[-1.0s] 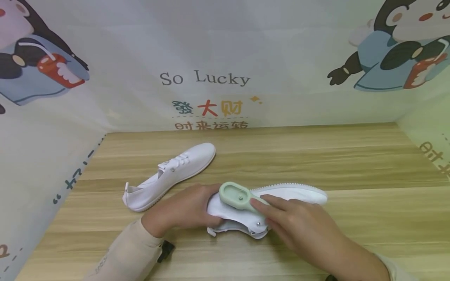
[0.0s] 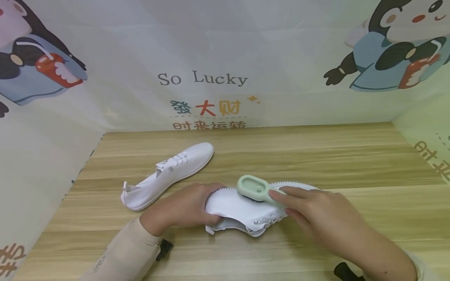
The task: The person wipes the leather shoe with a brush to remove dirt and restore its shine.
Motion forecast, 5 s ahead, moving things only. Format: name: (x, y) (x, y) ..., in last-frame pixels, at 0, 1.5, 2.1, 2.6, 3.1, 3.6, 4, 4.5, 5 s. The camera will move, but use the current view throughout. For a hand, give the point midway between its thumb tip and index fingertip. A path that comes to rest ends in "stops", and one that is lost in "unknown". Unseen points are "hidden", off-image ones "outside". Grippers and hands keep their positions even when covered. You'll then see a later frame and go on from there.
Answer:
white leather shoe: (259, 208) (260, 205) (259, 203) (263, 193) (261, 179) (257, 159) (263, 151) stops
pale green shoe brush: (266, 193) (308, 197) (296, 194) (283, 196) (283, 195) (284, 193) (287, 192) (290, 189) (287, 192)
left hand: (218, 199) (219, 200) (218, 198) (222, 187) (218, 174) (219, 162) (229, 149) (227, 149) (193, 149)
right hand: (268, 198) (312, 203) (297, 201) (286, 199) (288, 198) (290, 196) (292, 195) (295, 192) (291, 195)

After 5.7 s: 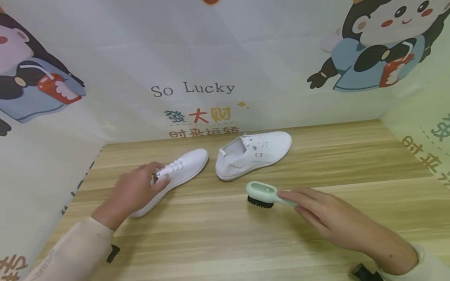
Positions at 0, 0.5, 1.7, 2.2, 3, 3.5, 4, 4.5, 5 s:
white leather shoe: (167, 180) (167, 185) (243, 216) (248, 200) (243, 192) (243, 188) (249, 189) (254, 194) (256, 197)
pale green shoe brush: (275, 196) (277, 192) (292, 170) (291, 170) (287, 174) (286, 174) (285, 174) (284, 176) (269, 188)
left hand: (166, 172) (161, 179) (223, 203) (230, 185) (214, 190) (213, 192) (223, 192) (232, 197) (223, 199)
right hand: (277, 197) (280, 194) (294, 175) (294, 174) (289, 178) (290, 178) (289, 180) (287, 181) (271, 190)

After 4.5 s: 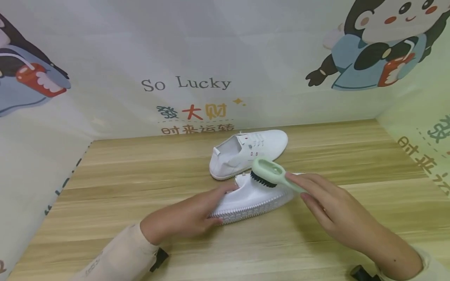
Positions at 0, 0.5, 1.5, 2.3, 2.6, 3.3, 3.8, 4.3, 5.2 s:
pale green shoe brush: (281, 177) (265, 190) (239, 204) (252, 202) (246, 208) (260, 205) (267, 198) (278, 190) (288, 183)
left hand: (226, 198) (217, 200) (214, 204) (217, 207) (218, 208) (217, 207) (212, 205) stops
right hand: (283, 183) (267, 192) (242, 210) (255, 208) (249, 209) (263, 208) (271, 199) (282, 191) (291, 183)

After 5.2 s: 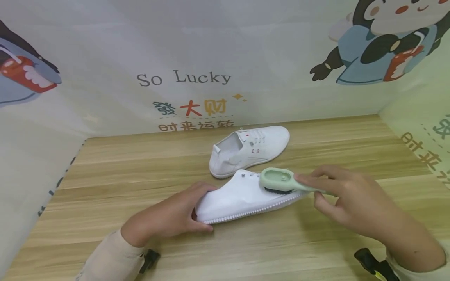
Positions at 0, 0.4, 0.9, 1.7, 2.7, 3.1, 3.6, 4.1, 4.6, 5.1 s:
pale green shoe brush: (292, 183) (268, 190) (236, 202) (264, 192) (283, 184) (262, 195) (234, 211) (235, 209) (245, 204) (261, 196)
right hand: (295, 183) (271, 194) (242, 204) (268, 192) (281, 182) (268, 194) (239, 211) (242, 210) (251, 204) (266, 193)

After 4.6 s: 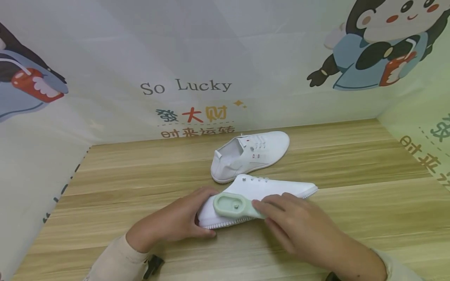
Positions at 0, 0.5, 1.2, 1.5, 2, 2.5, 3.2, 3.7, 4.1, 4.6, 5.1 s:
pale green shoe brush: (246, 208) (262, 199) (290, 186) (298, 184) (287, 187) (250, 207) (243, 210) (258, 203) (270, 198) (289, 188) (303, 181)
right hand: (252, 207) (267, 196) (294, 186) (300, 185) (290, 188) (255, 206) (248, 212) (263, 202) (275, 196) (291, 186) (305, 180)

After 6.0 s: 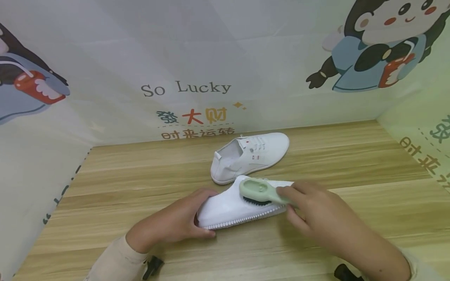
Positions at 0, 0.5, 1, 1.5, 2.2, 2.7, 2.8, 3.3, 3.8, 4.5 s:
pale green shoe brush: (271, 194) (240, 210) (241, 209) (257, 202) (272, 197) (296, 184) (298, 183) (290, 186) (266, 198) (235, 208)
right hand: (273, 196) (244, 212) (245, 211) (259, 203) (271, 191) (291, 180) (293, 179) (286, 182) (266, 196) (235, 205)

